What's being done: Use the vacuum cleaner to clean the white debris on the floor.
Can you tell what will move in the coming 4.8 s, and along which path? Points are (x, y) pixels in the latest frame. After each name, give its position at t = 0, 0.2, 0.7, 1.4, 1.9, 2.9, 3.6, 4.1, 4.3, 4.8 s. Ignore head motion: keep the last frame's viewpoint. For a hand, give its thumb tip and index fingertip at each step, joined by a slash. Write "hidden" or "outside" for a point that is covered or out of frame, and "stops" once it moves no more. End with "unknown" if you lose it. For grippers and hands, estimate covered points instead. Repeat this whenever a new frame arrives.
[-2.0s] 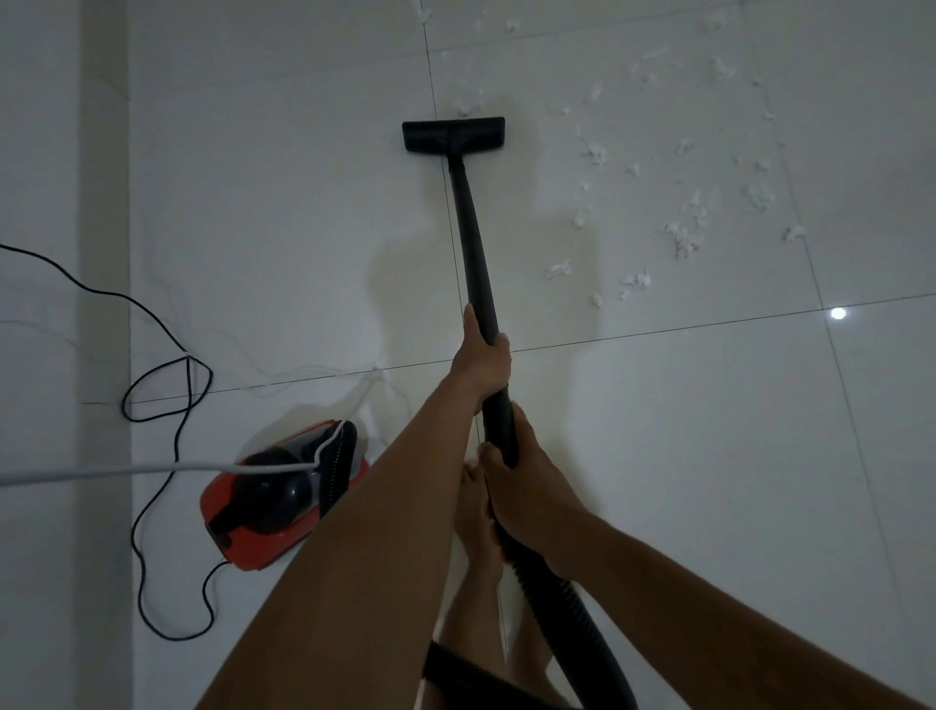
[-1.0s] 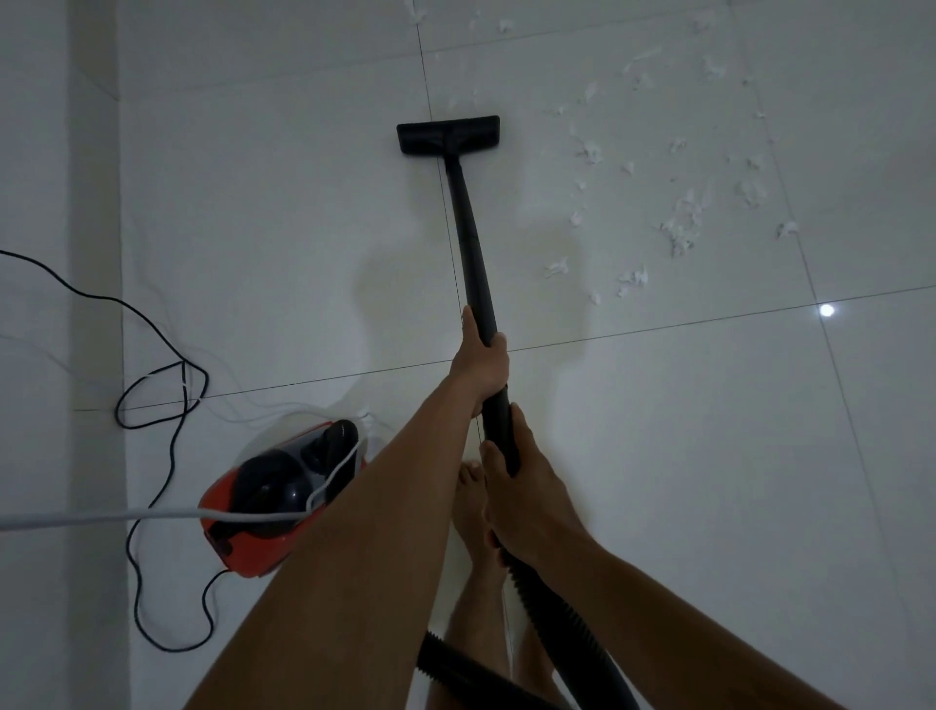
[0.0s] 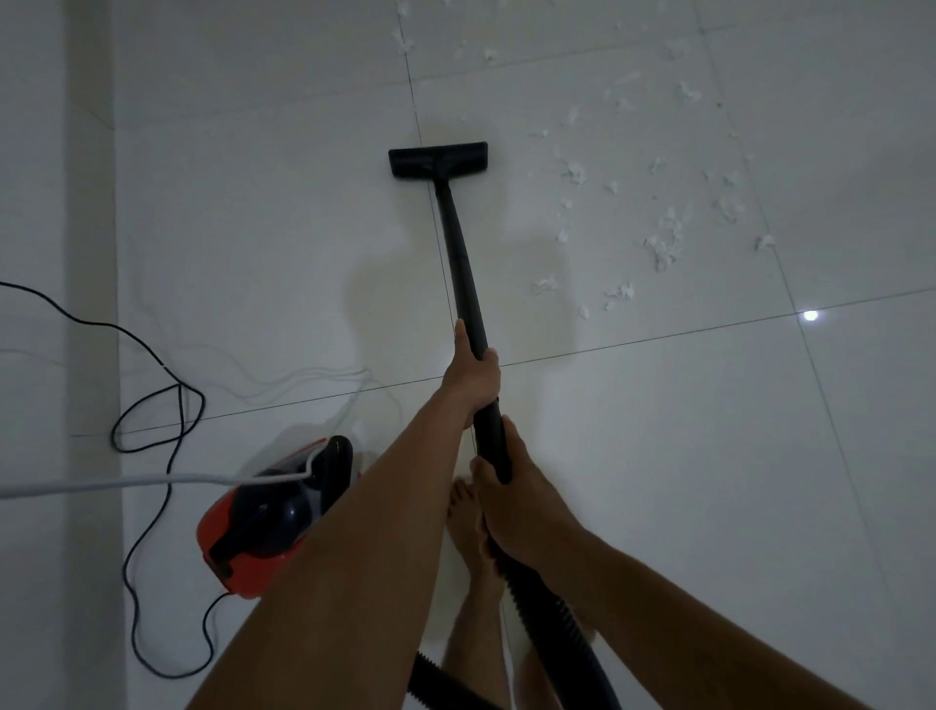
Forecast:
black vacuum wand with floor nozzle: (467, 300) (467, 289) (452, 230) (444, 164) (438, 115) (438, 48) (434, 30) outside outside outside
left hand: (490, 350)/(459, 319) (488, 339)/(458, 309) (472, 275)/(445, 254) (469, 215)/(440, 196) (462, 169)/(435, 153) (460, 103)/(432, 90) (454, 86)/(426, 76) (437, 45)/(411, 35) (433, 37)/(406, 26) (434, 45)/(407, 36)
right hand: (477, 457)/(493, 408) (475, 441)/(489, 398) (459, 355)/(477, 321) (454, 288)/(473, 256) (450, 227)/(470, 201) (447, 145)/(460, 133) (444, 110)/(460, 108) (426, 78)/(441, 69) (417, 67)/(436, 60) (415, 71)/(433, 61)

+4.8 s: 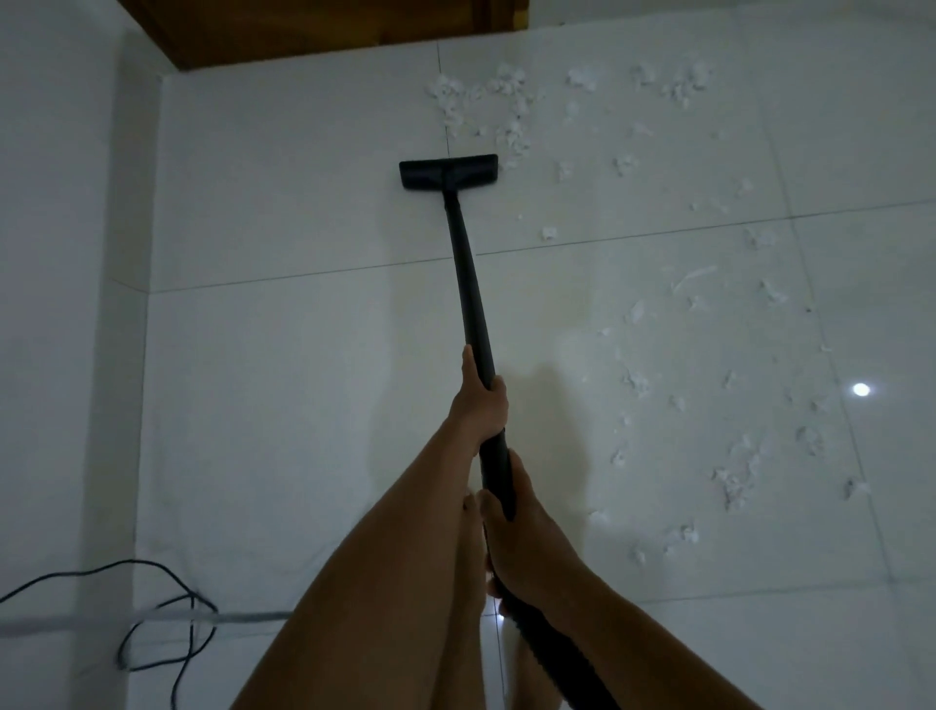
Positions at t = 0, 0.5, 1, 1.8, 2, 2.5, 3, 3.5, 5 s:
black vacuum wand with floor nozzle: (475, 325) (455, 258) (450, 248) (450, 206) (450, 208) (445, 192) (434, 159) (437, 92) (441, 141)
left hand: (498, 376)/(467, 344) (477, 308)/(449, 281) (472, 298)/(445, 271) (469, 255)/(444, 231) (470, 256)/(443, 232) (466, 240)/(440, 218) (459, 207)/(433, 186) (464, 150)/(435, 134) (464, 196)/(437, 174)
right hand: (479, 486)/(499, 439) (456, 394)/(477, 357) (450, 381)/(469, 344) (448, 328)/(469, 301) (448, 329)/(471, 302) (444, 309)/(465, 285) (434, 268)/(452, 247) (437, 186)/(451, 173) (438, 251)/(455, 230)

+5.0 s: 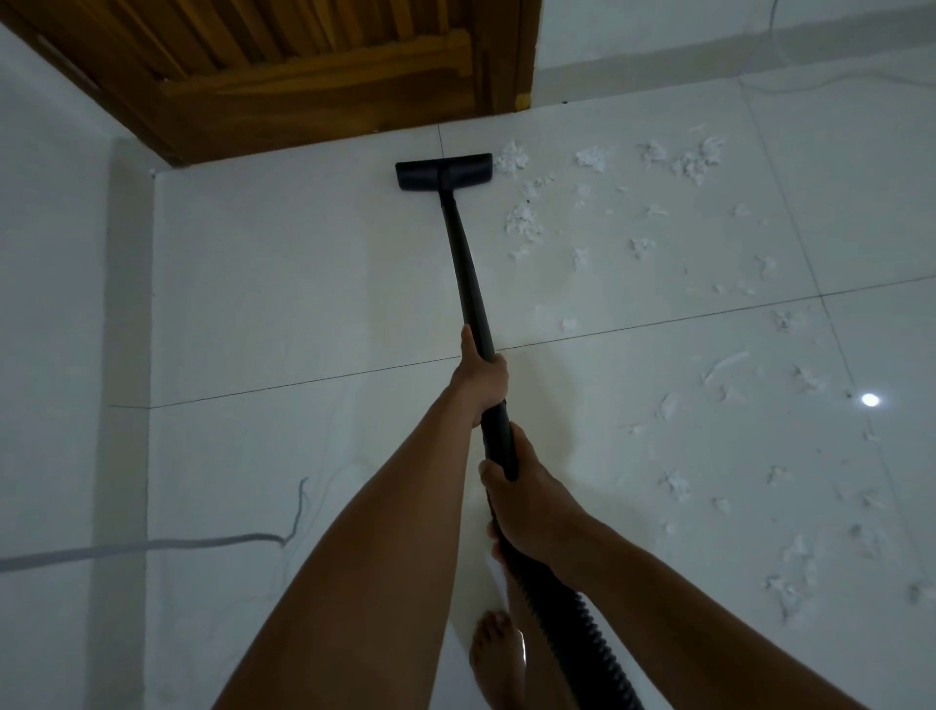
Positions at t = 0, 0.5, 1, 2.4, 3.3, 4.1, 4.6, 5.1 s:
black vacuum wand with floor nozzle: (474, 309) (493, 436) (555, 630) outside outside outside outside outside
left hand: (499, 355)/(465, 325) (520, 480)/(482, 437) (582, 658)/(530, 597) outside outside outside outside outside/(648, 690)
right hand: (486, 459)/(498, 417) (514, 629)/(527, 565) outside outside outside outside outside outside

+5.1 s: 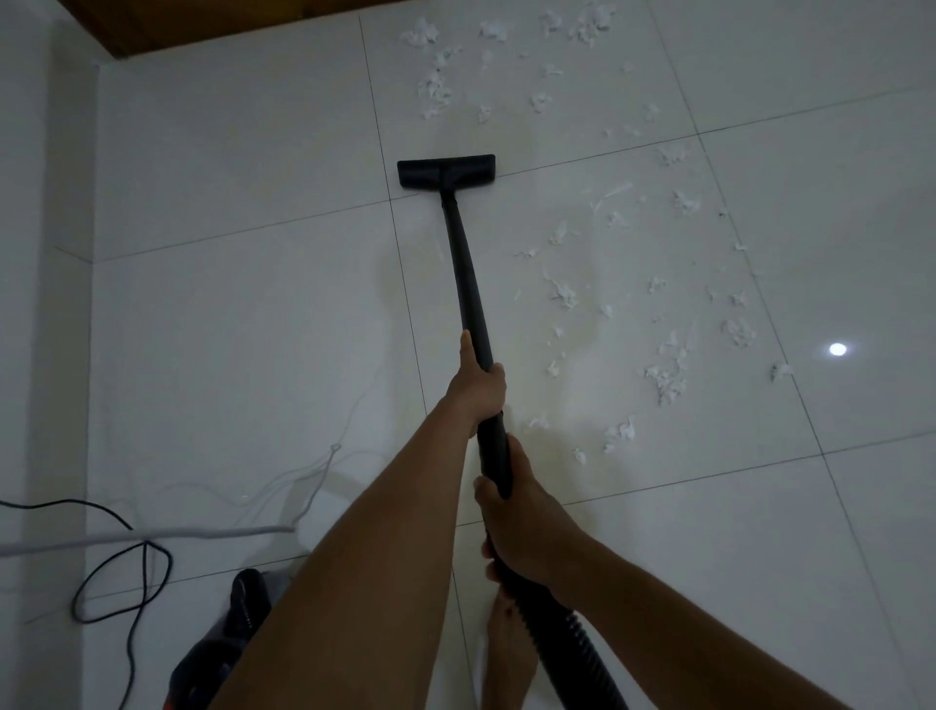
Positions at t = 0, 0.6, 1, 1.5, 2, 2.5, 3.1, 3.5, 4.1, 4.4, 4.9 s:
black vacuum wand with floor nozzle: (472, 312) (459, 285) (453, 231) (444, 201) (451, 218) (467, 276) (475, 279) (463, 215) (452, 138) (463, 147) (461, 163)
left hand: (497, 364)/(464, 330) (490, 344)/(454, 310) (483, 291)/(451, 263) (470, 258)/(441, 232) (481, 277)/(449, 249) (501, 338)/(465, 305) (508, 342)/(471, 310) (492, 279)/(459, 251) (480, 196)/(448, 178) (486, 193)/(454, 182) (489, 221)/(457, 200)
right hand: (477, 474)/(496, 427) (463, 450)/(482, 401) (456, 374)/(481, 336) (444, 332)/(465, 299) (455, 359)/(477, 322) (475, 443)/(486, 403) (481, 446)/(497, 398) (462, 354)/(484, 312) (459, 249)/(479, 213) (473, 248)/(488, 227) (470, 266)/(490, 241)

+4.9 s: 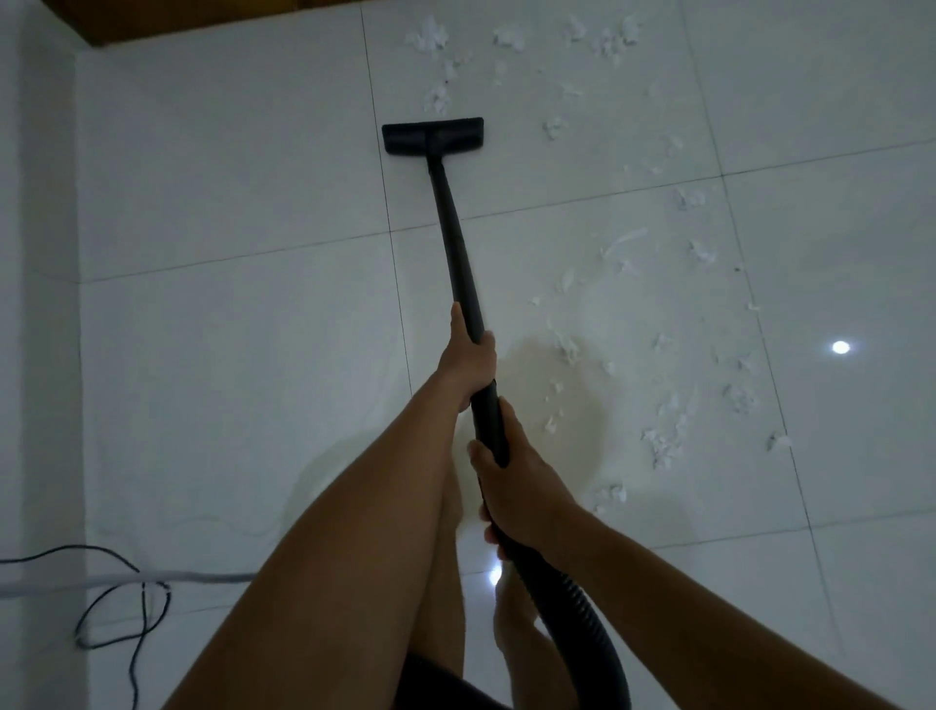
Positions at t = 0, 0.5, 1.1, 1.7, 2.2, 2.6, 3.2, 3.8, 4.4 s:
black vacuum wand with floor nozzle: (464, 285) (437, 239) (416, 174) (410, 122) (403, 85) (378, 68) (378, 42) (397, 9) outside
left hand: (491, 334)/(459, 301) (466, 295)/(435, 260) (445, 237)/(417, 206) (438, 188)/(411, 158) (433, 155)/(406, 127) (416, 158)/(390, 130) (414, 132)/(389, 105) (432, 96)/(404, 72) (424, 77)/(400, 54)
right hand: (467, 433)/(490, 386) (436, 381)/(459, 333) (410, 306)/(437, 262) (400, 239)/(428, 205) (389, 195)/(417, 166) (346, 168)/(375, 144) (356, 134)/(377, 117) (380, 99)/(399, 90) (361, 60)/(387, 57)

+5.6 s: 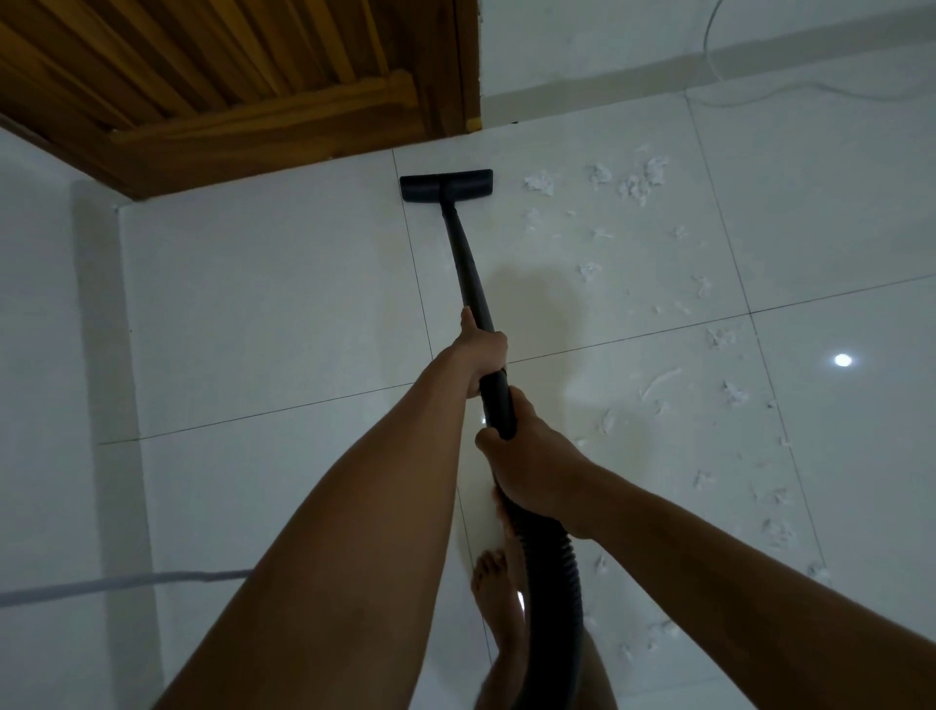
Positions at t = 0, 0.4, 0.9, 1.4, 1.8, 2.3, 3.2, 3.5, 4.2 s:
black vacuum wand with floor nozzle: (474, 297) (475, 276) (473, 294) (481, 377) (489, 434) (543, 595) outside outside outside
left hand: (496, 345)/(467, 308) (495, 322)/(465, 287) (495, 339)/(465, 303) (505, 421)/(472, 379) (511, 467)/(477, 425) (555, 607)/(517, 550) outside outside outside
right hand: (485, 435)/(489, 391) (484, 406)/(492, 360) (481, 430)/(490, 385) (495, 544)/(499, 481) (501, 600)/(512, 535) outside outside outside outside

